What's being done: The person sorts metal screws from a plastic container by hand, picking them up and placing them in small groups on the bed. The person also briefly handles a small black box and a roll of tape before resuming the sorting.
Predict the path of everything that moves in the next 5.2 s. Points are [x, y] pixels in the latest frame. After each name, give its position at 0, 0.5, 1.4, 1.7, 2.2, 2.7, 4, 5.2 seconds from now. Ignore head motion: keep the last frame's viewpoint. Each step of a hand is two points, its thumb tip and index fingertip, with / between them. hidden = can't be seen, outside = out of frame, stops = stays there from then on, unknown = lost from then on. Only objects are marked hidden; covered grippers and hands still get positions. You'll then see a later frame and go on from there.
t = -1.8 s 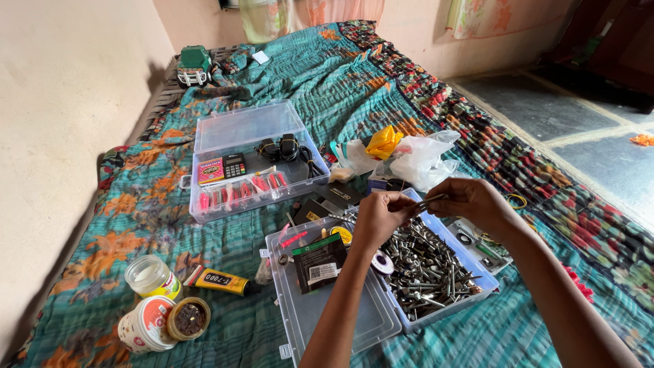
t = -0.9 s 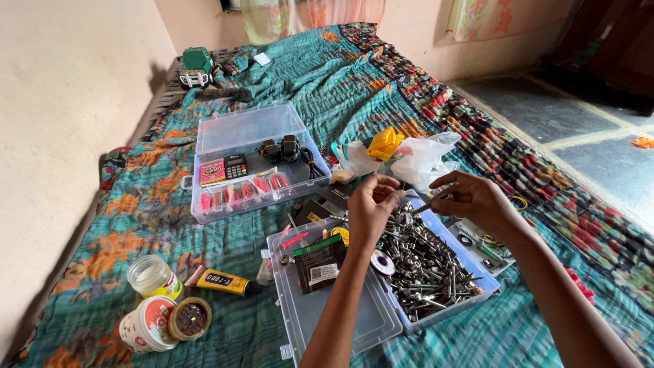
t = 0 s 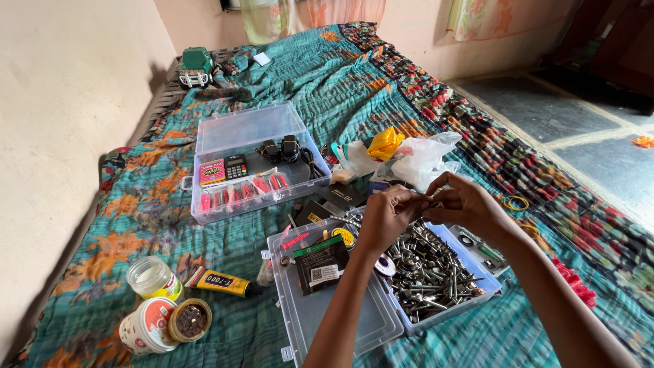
bunch of long brass screws: [425, 203] [419, 203] [390, 189] [409, 190] [533, 291] [545, 324] [538, 323] [526, 333]
long brass screw: hidden hidden hidden [424, 206] [533, 327] [546, 329] hidden hidden
left hand: [419, 206]/[426, 196] [420, 207]/[420, 200] [387, 192]/[386, 192] [402, 198]/[400, 196] [525, 292]/[512, 289] [529, 317]/[522, 316] [519, 317]/[520, 316] [404, 248]/[407, 250]
right hand: [429, 213]/[427, 195] [434, 202]/[433, 194] [406, 233]/[401, 226] [435, 200]/[428, 193] [555, 316]/[551, 312] [561, 329]/[561, 314] [557, 331]/[544, 303] [423, 298]/[425, 287]

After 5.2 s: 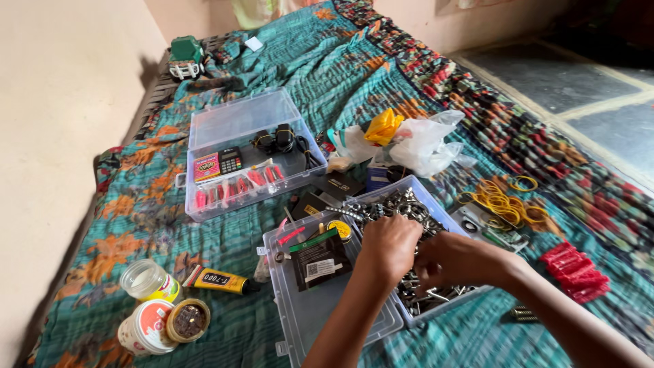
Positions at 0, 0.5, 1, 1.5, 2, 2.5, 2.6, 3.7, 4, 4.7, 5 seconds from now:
clear plastic box of screws: [388, 264] [388, 264] [388, 264] [388, 264] [388, 264] [371, 263] [357, 259] [328, 242] stops
long steel screw: hidden hidden hidden hidden hidden hidden hidden hidden hidden [412, 279] [426, 307]
left hand: [403, 238]/[406, 241] [409, 235]/[413, 235] [371, 218]/[373, 222] [335, 212]/[333, 212] [285, 235]/[283, 231] [280, 225]/[278, 222] [278, 219]/[273, 215] [360, 230]/[353, 223] [368, 231]/[362, 224] [397, 288]/[402, 281] [410, 312]/[414, 305]
right hand: [423, 289]/[425, 277] [427, 246]/[421, 235] [415, 288]/[413, 276] [412, 257]/[420, 242] [453, 227]/[464, 230] [443, 221]/[452, 225] [435, 216]/[443, 226] [404, 248]/[391, 244] [399, 248]/[394, 244] [454, 319]/[449, 313] [448, 311]/[445, 307]

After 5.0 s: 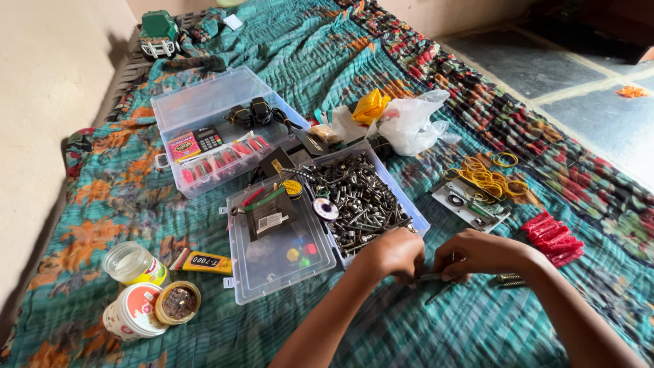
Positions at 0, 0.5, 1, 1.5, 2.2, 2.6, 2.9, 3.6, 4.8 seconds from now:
long steel screw: [439, 292] [435, 291] [429, 284] [427, 284] [434, 284] stops
left hand: [409, 283]/[412, 276] [411, 286]/[416, 272] [406, 292]/[408, 278] [409, 290]/[411, 276] [340, 209]/[345, 203] [344, 211]/[345, 211] [353, 218]/[354, 221] [341, 223]/[342, 224] [413, 271]/[416, 265]
right hand: [446, 279]/[443, 276] [447, 276]/[434, 264] [441, 285]/[429, 265] [439, 283]/[431, 268] [361, 217]/[351, 208] [377, 194]/[377, 183] [379, 203]/[381, 194] [378, 196]/[374, 188] [444, 254]/[436, 248]

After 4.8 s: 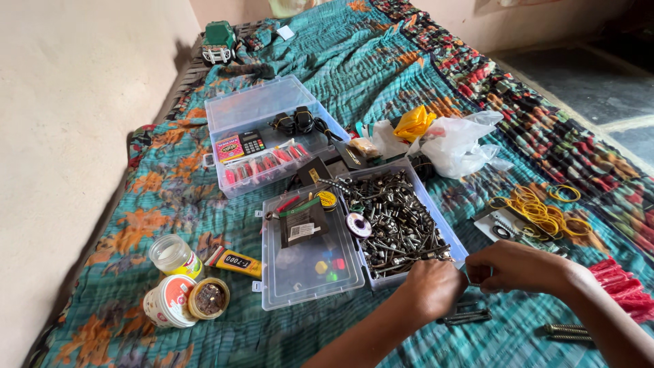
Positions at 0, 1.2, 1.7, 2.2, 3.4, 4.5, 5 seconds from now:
dark steel screw: [471, 284] [464, 310] [463, 310] [463, 310] hidden hidden hidden
few steel screws: hidden hidden hidden hidden [429, 236] [458, 281] [467, 272]
left hand: [445, 302]/[448, 296] [432, 281]/[436, 278] [353, 223]/[352, 221] [361, 212]/[367, 213] [427, 234]/[434, 231] [445, 271]/[457, 269] [462, 261]/[469, 252]
right hand: [482, 289]/[473, 281] [474, 307]/[463, 301] [411, 257]/[410, 247] [386, 249]/[385, 239] [460, 330]/[442, 318] [475, 281]/[459, 267] [473, 272]/[463, 264]

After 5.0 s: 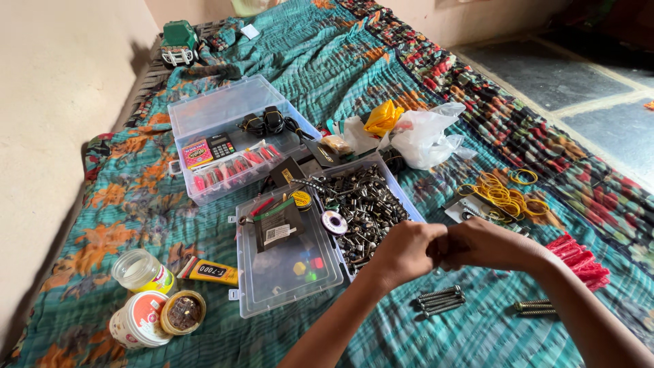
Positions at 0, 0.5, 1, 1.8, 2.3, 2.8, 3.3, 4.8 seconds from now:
few steel screws: [439, 264] [448, 262] [447, 277] [441, 290] [440, 292] [434, 292] stops
left hand: [434, 253]/[440, 244] [440, 284]/[439, 252] [434, 269]/[436, 265] [419, 272]/[424, 273] [424, 272]/[431, 273] [348, 219]/[346, 213] [326, 208]/[333, 202] [373, 204]/[372, 199]
right hand: [444, 263]/[435, 255] [454, 264]/[448, 260] [461, 282]/[452, 276] [457, 288]/[447, 281] [457, 289]/[445, 277] [389, 234]/[382, 228] [351, 237]/[345, 219] [397, 204]/[395, 201]

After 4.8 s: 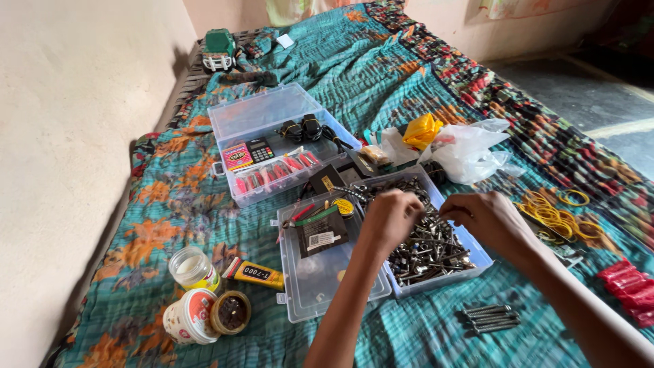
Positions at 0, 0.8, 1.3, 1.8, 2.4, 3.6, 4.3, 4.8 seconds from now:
left hand: [421, 215]/[420, 210] [492, 268]/[479, 252] [470, 250]/[461, 244] [457, 315]/[456, 290] [453, 317]/[464, 297] [460, 293]/[462, 291] [463, 298]/[470, 292] [462, 285]/[471, 288]
right hand: [447, 217]/[444, 214] [484, 256]/[475, 248] [486, 300]/[475, 294] [486, 300]/[469, 293] [496, 285]/[503, 293] [494, 296]/[500, 296] [520, 327]/[501, 293] [512, 323]/[500, 292]

